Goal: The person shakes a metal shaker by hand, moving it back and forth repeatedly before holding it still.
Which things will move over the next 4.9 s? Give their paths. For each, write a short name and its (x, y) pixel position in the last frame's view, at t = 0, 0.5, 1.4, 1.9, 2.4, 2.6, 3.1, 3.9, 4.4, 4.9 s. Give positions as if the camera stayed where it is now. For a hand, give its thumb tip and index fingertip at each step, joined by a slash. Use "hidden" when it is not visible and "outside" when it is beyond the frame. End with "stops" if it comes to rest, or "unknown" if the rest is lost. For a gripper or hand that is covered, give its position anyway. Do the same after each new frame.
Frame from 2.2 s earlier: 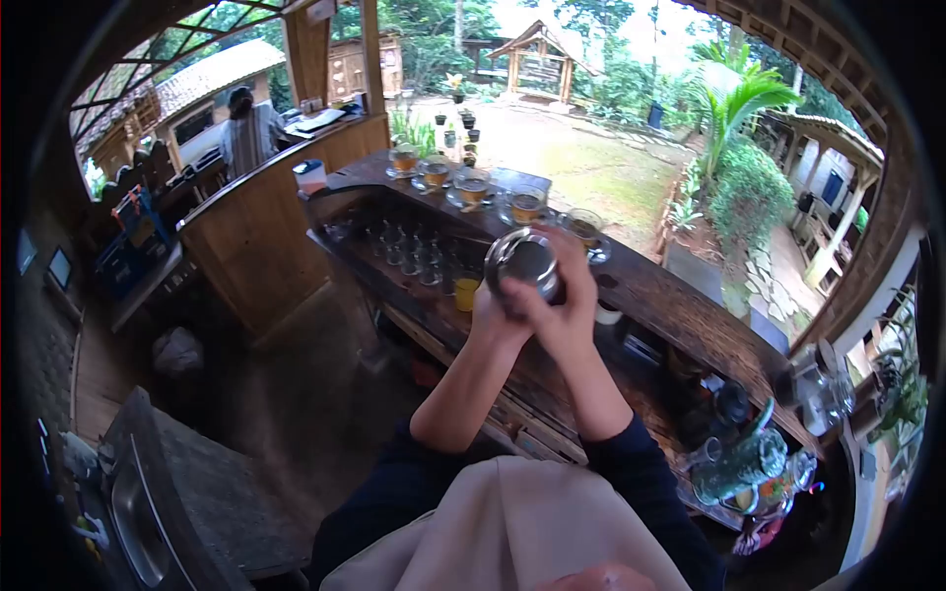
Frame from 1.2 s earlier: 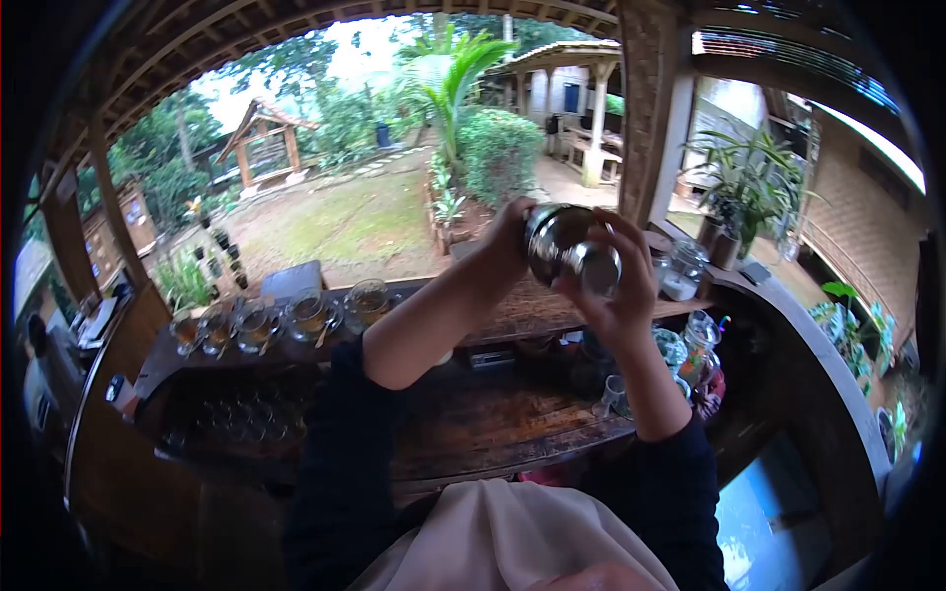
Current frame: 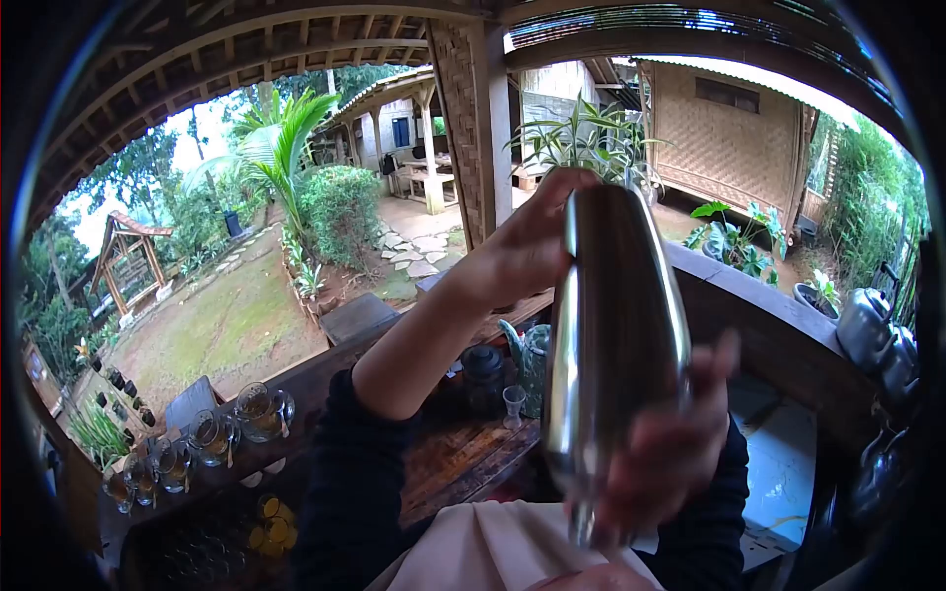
stainless steel cocktail shaker: (613, 347) (680, 324) (691, 308) (680, 354) (622, 412) (572, 242) (624, 214) (653, 385) (526, 448) (426, 511)
left hand: (567, 210)/(597, 186) (632, 221)/(652, 206) (644, 206)/(673, 214) (636, 221)/(671, 210) (554, 217)/(630, 222) (530, 193)/(580, 200) (573, 191)/(605, 206) (585, 281)/(643, 235) (432, 372)/(487, 280) (309, 470)/(348, 400)
right hand: (582, 364)/(618, 339) (662, 359)/(694, 336) (687, 338)/(722, 310) (660, 418)/(676, 422) (595, 507)/(610, 542) (569, 287)/(607, 232) (635, 242)/(672, 187) (643, 528)/(658, 524) (550, 502)/(558, 520) (480, 571)/(497, 572)

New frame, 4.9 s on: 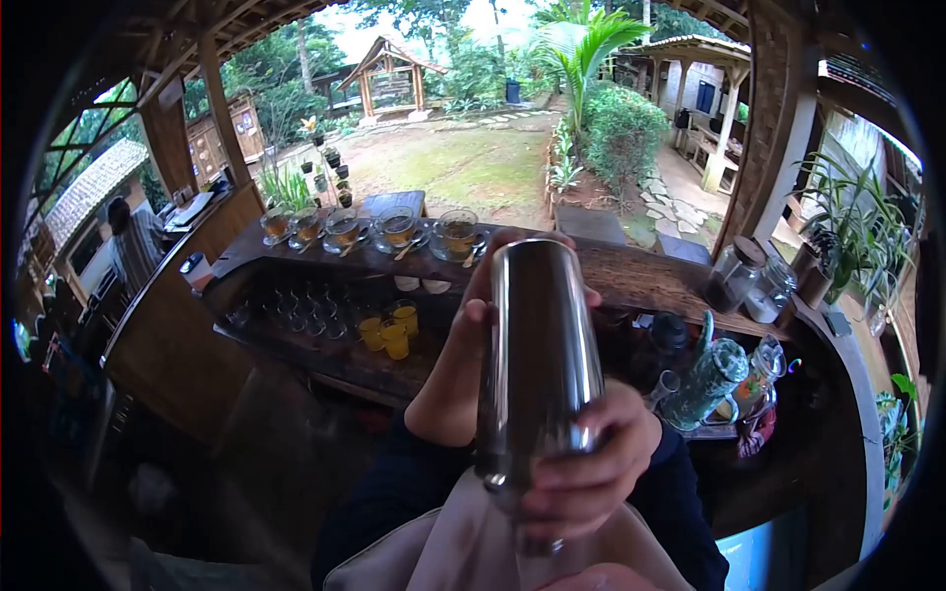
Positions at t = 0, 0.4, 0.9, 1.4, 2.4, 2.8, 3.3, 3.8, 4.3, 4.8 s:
stainless steel cocktail shaker: (538, 381) (412, 289) (311, 280) (275, 271) (270, 263) (282, 243) (291, 245) (318, 233) (405, 195) (586, 207)
left hand: (475, 275)/(553, 248) (396, 215)/(458, 212) (308, 225)/(355, 220) (275, 234)/(305, 229) (276, 228)/(314, 219) (293, 241)/(305, 227) (300, 239)/(306, 223) (328, 208)/(354, 199) (420, 173)/(455, 172) (569, 170)/(616, 181)
right hand: (520, 470)/(532, 482) (394, 377)/(367, 376) (290, 334)/(270, 309) (255, 306)/(250, 294) (242, 294)/(237, 289) (253, 252)/(258, 223) (262, 261)/(256, 225) (290, 262)/(288, 235) (368, 204)/(376, 164) (565, 207)/(612, 164)

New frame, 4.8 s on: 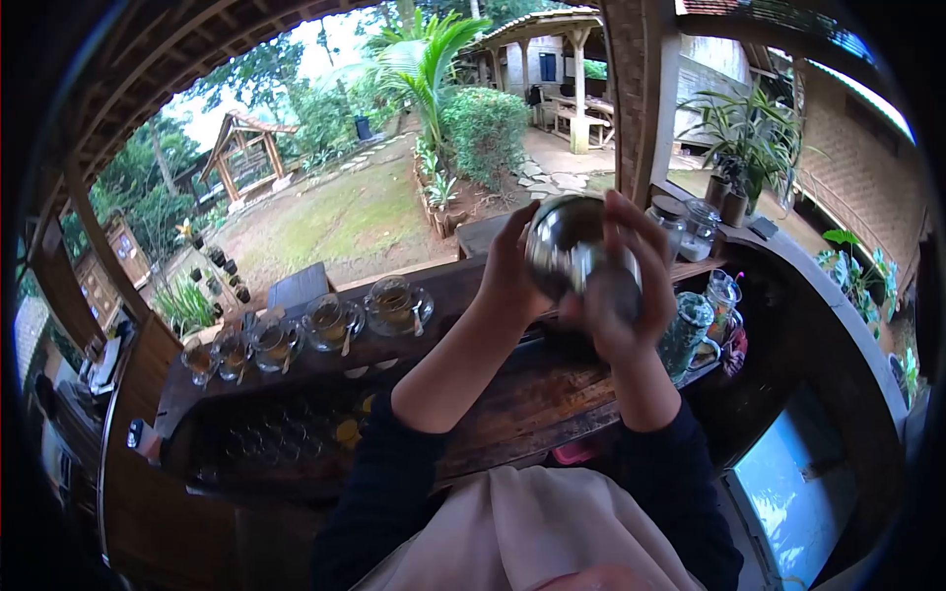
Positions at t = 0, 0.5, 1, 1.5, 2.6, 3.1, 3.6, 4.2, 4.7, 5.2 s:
stainless steel cocktail shaker: (578, 254) (750, 294) (812, 305) (823, 346) (814, 387) (812, 380) (837, 322) (801, 238) (729, 272) (477, 375)
left hand: (537, 216)/(581, 211) (700, 207)/(727, 211) (776, 203)/(802, 208) (793, 238)/(806, 233) (792, 296)/(827, 233) (802, 261)/(821, 196) (815, 200)/(825, 209) (760, 185)/(773, 195) (694, 257)/(705, 246) (462, 333)/(509, 319)
right hand: (575, 268)/(612, 210) (745, 327)/(801, 297) (782, 373)/(846, 356) (814, 388)/(847, 383) (760, 453)/(806, 486) (797, 370)/(858, 359) (840, 365)/(878, 373) (813, 264)/(833, 241) (745, 315)/(763, 268) (474, 450)/(480, 408)

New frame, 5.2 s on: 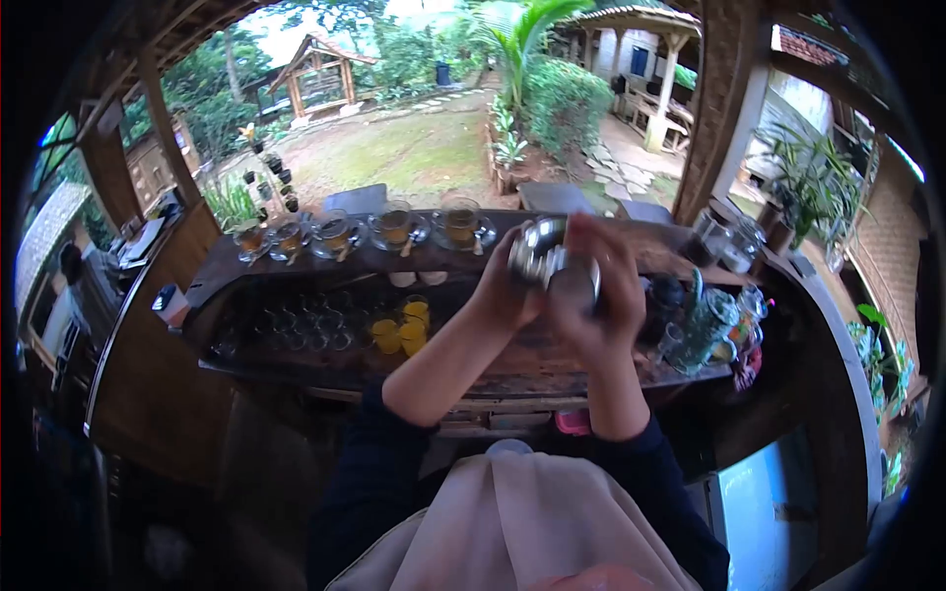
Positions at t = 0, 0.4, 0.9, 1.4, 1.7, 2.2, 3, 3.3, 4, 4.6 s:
stainless steel cocktail shaker: (550, 262) (371, 308) (287, 360) (239, 425) (278, 504) (305, 456) (214, 241) (303, 164) (563, 143) (795, 279)
left hand: (538, 235)/(577, 238) (359, 285)/(395, 275) (274, 351)/(296, 335) (210, 392)/(229, 372) (178, 446)/(197, 386) (149, 370)/(181, 288) (176, 181)/(215, 163) (260, 126)/(300, 120) (504, 56)/(548, 48) (802, 154)/(816, 143)
right hand: (543, 307)/(560, 266) (356, 355)/(358, 311) (281, 408)/(263, 373) (259, 457)/(228, 431) (336, 537)/(333, 562) (386, 516)/(389, 547) (231, 322)/(177, 267) (315, 237)/(285, 186) (564, 187)/(586, 106) (753, 279)/(817, 250)

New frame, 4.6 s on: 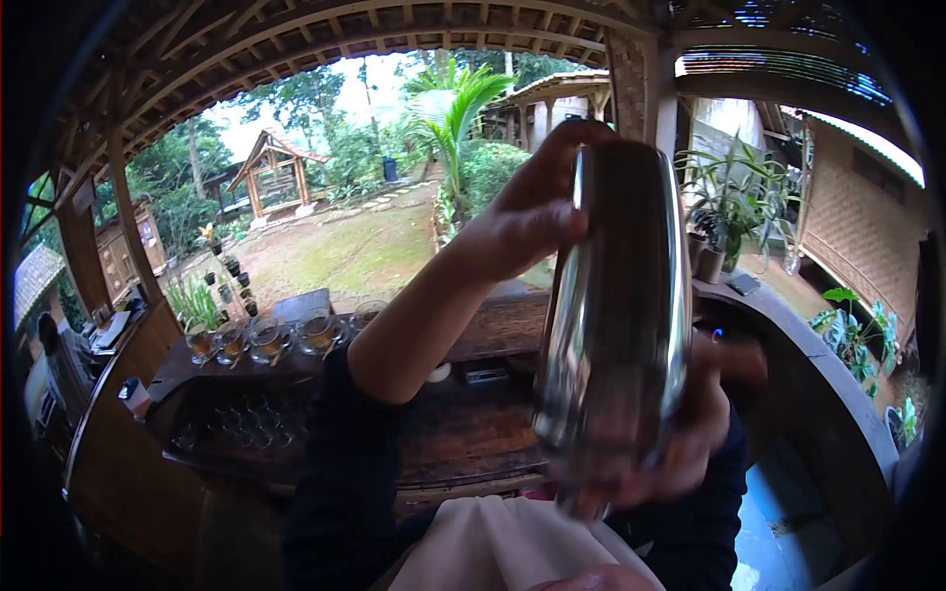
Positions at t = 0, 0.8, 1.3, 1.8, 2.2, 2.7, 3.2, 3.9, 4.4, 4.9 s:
stainless steel cocktail shaker: (616, 318) (715, 258) (603, 299) (391, 350) (302, 361) (257, 395) (222, 409) (203, 441) (208, 431) (211, 443)
left hand: (584, 171)/(618, 147) (678, 173)/(701, 181) (578, 203)/(614, 199) (391, 267)/(435, 265) (309, 313)/(340, 310) (259, 348)/(296, 340) (202, 378)/(237, 359) (180, 407)/(202, 387) (189, 408)/(212, 389) (195, 413)/(217, 399)
right hand: (576, 331)/(628, 273) (699, 289)/(745, 246) (594, 354)/(592, 319) (362, 401)/(336, 364) (284, 418)/(269, 396) (234, 438)/(222, 417) (213, 440)/(207, 416) (213, 496)/(198, 479) (211, 486)/(193, 461) (200, 468)/(189, 442)

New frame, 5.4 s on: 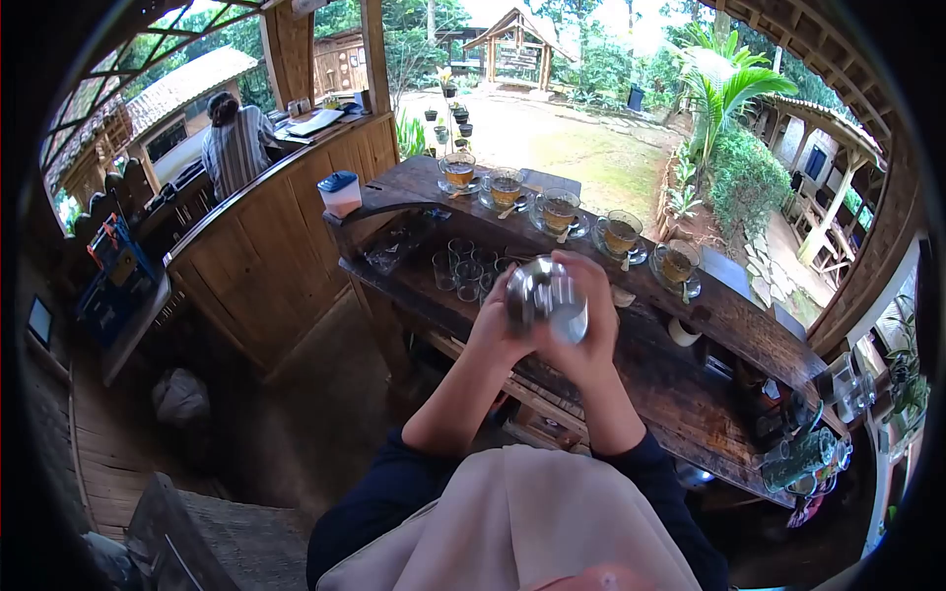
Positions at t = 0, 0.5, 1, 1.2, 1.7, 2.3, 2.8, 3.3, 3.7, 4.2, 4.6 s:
stainless steel cocktail shaker: (544, 297) (539, 295) (534, 298) (545, 342) (548, 354) (562, 371) (613, 340) (809, 384) (867, 433) (885, 471) hidden
left hand: (508, 272)/(538, 277) (513, 269)/(550, 269) (507, 276)/(543, 272) (496, 262)/(564, 255) (496, 268)/(570, 261) (504, 274)/(563, 263) (566, 218)/(638, 227) (825, 280)/(849, 293) (890, 358)/(902, 374) unknown
right hand: (533, 336)/(562, 288) (535, 337)/(555, 292) (531, 331)/(551, 281) (516, 427)/(541, 432) (535, 454)/(530, 469) (545, 438)/(572, 446) (590, 429)/(588, 439) (759, 458)/(770, 462) (832, 478)/(838, 477) (863, 487)/(871, 496) unknown

